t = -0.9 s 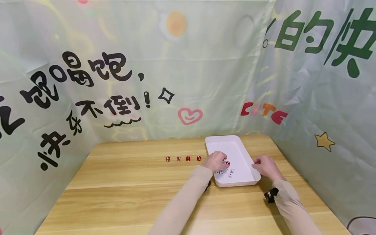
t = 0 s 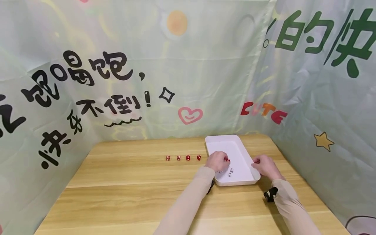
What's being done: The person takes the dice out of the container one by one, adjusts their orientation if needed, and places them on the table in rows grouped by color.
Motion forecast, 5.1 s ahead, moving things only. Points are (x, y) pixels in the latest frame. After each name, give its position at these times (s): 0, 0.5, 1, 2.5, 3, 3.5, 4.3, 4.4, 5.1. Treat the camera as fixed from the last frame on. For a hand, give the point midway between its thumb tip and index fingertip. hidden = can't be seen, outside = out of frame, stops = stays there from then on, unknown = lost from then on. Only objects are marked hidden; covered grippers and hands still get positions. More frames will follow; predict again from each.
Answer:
red die: (228, 161) (225, 154) (208, 148) (162, 152) (155, 158) stops
left hand: (231, 163) (230, 156) (213, 149) (166, 154) (159, 161) stops

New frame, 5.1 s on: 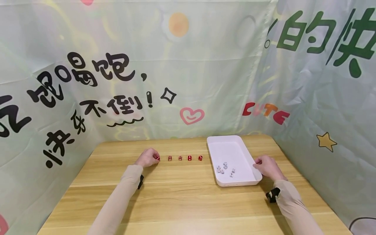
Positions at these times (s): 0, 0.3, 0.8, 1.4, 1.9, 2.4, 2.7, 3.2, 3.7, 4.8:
white die: (231, 175) (231, 175) (231, 175) (231, 175) (231, 175) (231, 175) (231, 175) (231, 175) (230, 175) (219, 159)
left hand: (162, 161) (162, 160) (168, 156) (186, 156) (200, 155) (214, 159) (221, 161) (232, 171) (235, 177) (224, 161)

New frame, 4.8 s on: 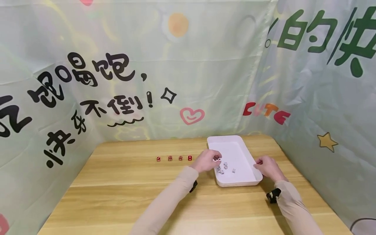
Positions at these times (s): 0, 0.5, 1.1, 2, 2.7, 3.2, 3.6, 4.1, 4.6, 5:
white die: (219, 159) (207, 159) (201, 165) (202, 166) (202, 166) hidden hidden hidden hidden hidden
left hand: (225, 161) (212, 161) (204, 169) (206, 170) (206, 170) (207, 165) (218, 164) (224, 170) (223, 173) (223, 173)

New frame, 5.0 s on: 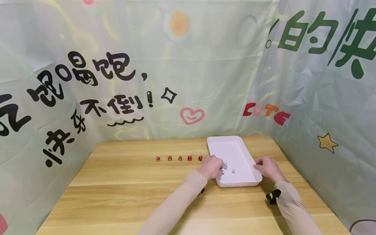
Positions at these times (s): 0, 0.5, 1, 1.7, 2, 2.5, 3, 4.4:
white die: hidden (220, 166) (217, 161) (201, 159) (193, 161) (190, 167) (190, 167) hidden
left hand: (223, 174) (224, 168) (223, 163) (206, 161) (198, 164) (194, 170) (194, 170) (210, 167)

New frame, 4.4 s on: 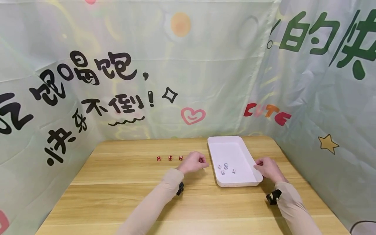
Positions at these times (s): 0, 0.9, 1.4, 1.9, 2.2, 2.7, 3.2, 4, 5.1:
white die: (223, 172) (223, 172) (222, 169) (221, 166) (210, 163) (186, 163) (178, 167) (179, 167) hidden
left hand: (211, 167) (227, 171) (225, 174) (225, 170) (213, 166) (189, 167) (180, 170) (182, 171) (200, 166)

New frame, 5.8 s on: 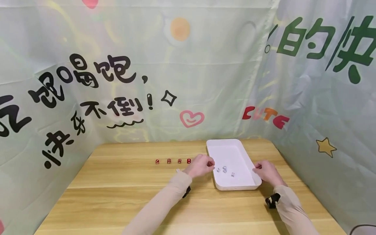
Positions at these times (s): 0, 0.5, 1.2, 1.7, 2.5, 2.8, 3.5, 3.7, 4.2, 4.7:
white die: (218, 170) (219, 170) (220, 169) (218, 169) (214, 168) (206, 165) (180, 162) (176, 161) (170, 166) (169, 169)
left hand: (218, 168) (223, 167) (221, 170) (222, 170) (219, 169) (211, 167) (185, 164) (181, 163) (174, 169) (173, 172)

